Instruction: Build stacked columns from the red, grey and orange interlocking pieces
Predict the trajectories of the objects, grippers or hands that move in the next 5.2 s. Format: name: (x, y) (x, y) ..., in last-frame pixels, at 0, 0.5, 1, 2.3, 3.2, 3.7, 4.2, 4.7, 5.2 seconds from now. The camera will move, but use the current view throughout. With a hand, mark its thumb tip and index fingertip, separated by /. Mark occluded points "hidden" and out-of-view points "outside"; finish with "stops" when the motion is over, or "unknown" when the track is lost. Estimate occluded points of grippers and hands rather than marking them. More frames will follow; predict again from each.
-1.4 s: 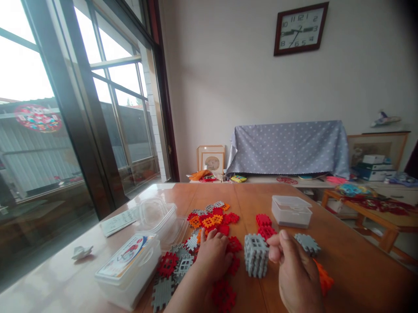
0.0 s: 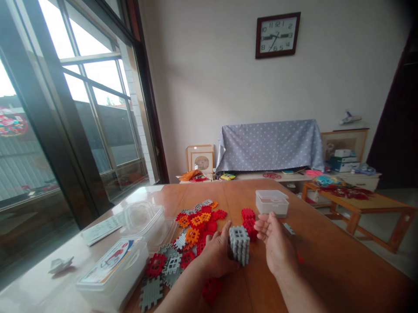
left hand: (239, 271)/(231, 224) (240, 272)/(236, 241) (240, 273)/(236, 240) (227, 263)/(229, 237) (220, 221)/(218, 212) (211, 230)/(213, 227) (224, 228)/(221, 215) (222, 227)/(219, 222) (217, 217)/(218, 219)
right hand: (272, 213)/(260, 217) (265, 213)/(255, 218) (264, 214)/(255, 219) (267, 215)/(259, 219) (266, 214)/(257, 219) (267, 215)/(257, 219) (268, 214)/(258, 218) (264, 215)/(258, 218) (261, 215)/(257, 218)

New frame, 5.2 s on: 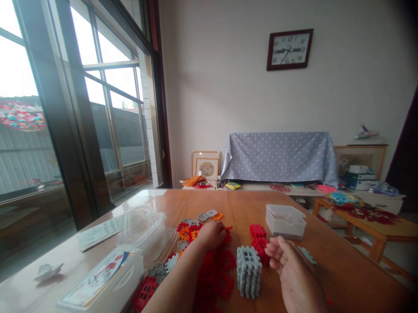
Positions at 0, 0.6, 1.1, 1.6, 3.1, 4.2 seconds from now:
red interlocking piece: (227, 230) (226, 229) (221, 239) (223, 250) hidden hidden
left hand: (223, 232)/(224, 234) (223, 236)/(224, 232) (213, 242)/(216, 238) (218, 254)/(221, 242) (249, 307)/(245, 252) outside/(246, 259)

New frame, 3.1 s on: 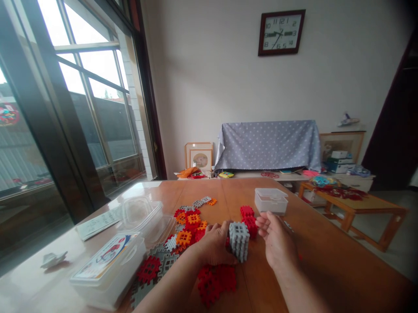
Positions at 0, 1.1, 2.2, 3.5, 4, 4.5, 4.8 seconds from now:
tall stack of grey pieces: (239, 241) (239, 241) (239, 241) (221, 207) (217, 200) (218, 204) (218, 206)
left hand: (237, 268)/(235, 227) (239, 271)/(235, 233) (237, 267)/(236, 235) (223, 226)/(218, 211) (220, 216)/(217, 204) unknown
right hand: (267, 212)/(262, 215) (264, 212)/(258, 215) (265, 212)/(258, 215) (262, 212)/(255, 216) (261, 212)/(254, 216) (257, 212)/(252, 217) (257, 212)/(252, 218)

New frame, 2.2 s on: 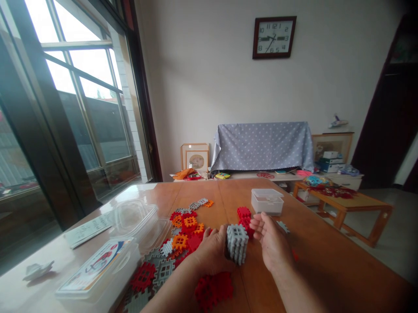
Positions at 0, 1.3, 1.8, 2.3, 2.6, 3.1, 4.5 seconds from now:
tall stack of grey pieces: (237, 243) (219, 210) (214, 204) (215, 207) (216, 209) (217, 212) (218, 213)
left hand: (235, 270)/(234, 237) (220, 228)/(215, 213) (217, 219)/(214, 206) unknown
right hand: (262, 213)/(255, 217) (259, 213)/(252, 217) (258, 213)/(251, 218) (255, 213)/(249, 219) stops

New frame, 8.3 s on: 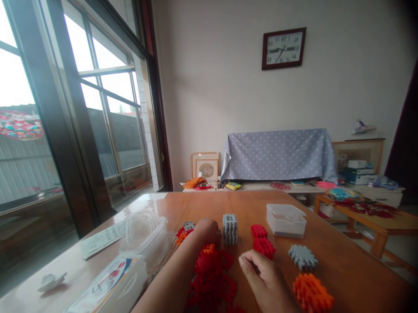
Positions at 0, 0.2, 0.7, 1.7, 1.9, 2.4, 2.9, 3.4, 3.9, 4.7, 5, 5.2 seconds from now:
grey interlocking piece: hidden hidden (207, 223) (207, 223) (207, 223) (207, 223) (207, 223) (207, 223) (209, 224) (212, 272) hidden hidden
left hand: (219, 236)/(217, 234) (216, 228)/(216, 229) (215, 257)/(217, 254) (202, 225)/(194, 223) (204, 226)/(195, 226) (205, 223)/(201, 226) (206, 215)/(204, 220) (208, 226)/(205, 225) (210, 232)/(209, 221) (205, 246)/(208, 244) (217, 266)/(222, 263) (227, 279)/(233, 276)
right hand: (242, 259)/(244, 273) (243, 259)/(245, 273) (237, 267)/(238, 280) (235, 270)/(234, 274) (235, 269)/(233, 273) (236, 269)/(234, 272) (237, 267)/(236, 272) (239, 263)/(239, 270) (241, 261)/(241, 269) (258, 252)/(252, 251) (252, 264)/(244, 258) (250, 280)/(241, 267)

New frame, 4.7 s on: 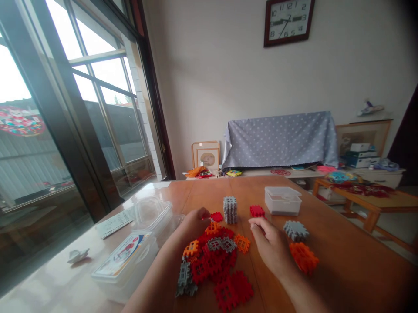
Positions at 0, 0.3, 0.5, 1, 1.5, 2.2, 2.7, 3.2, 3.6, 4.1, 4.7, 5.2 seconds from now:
stack of orange gear pieces: (304, 257) (304, 257) (304, 257) (304, 257) (304, 257) (304, 257) (304, 257) (293, 252) (267, 249) (265, 251) (269, 256) (269, 255)
orange interlocking piece: (242, 243) (242, 243) (239, 242) (241, 244) (242, 246) (230, 238) stops
left hand: (207, 223)/(210, 222) (218, 238)/(222, 236) (227, 248)/(232, 246) (227, 253)/(231, 252) (226, 247)/(230, 241) (224, 240)/(226, 232) stops
right hand: (254, 225)/(249, 225) (249, 236)/(242, 232) (247, 249)/(239, 240) (247, 248)/(241, 243) (248, 235)/(243, 235) (257, 221)/(254, 212) (295, 236)/(301, 235) (290, 259)/(293, 240) (266, 258)/(271, 235) (255, 255)/(269, 228) (288, 272)/(270, 234) (278, 266)/(261, 242)

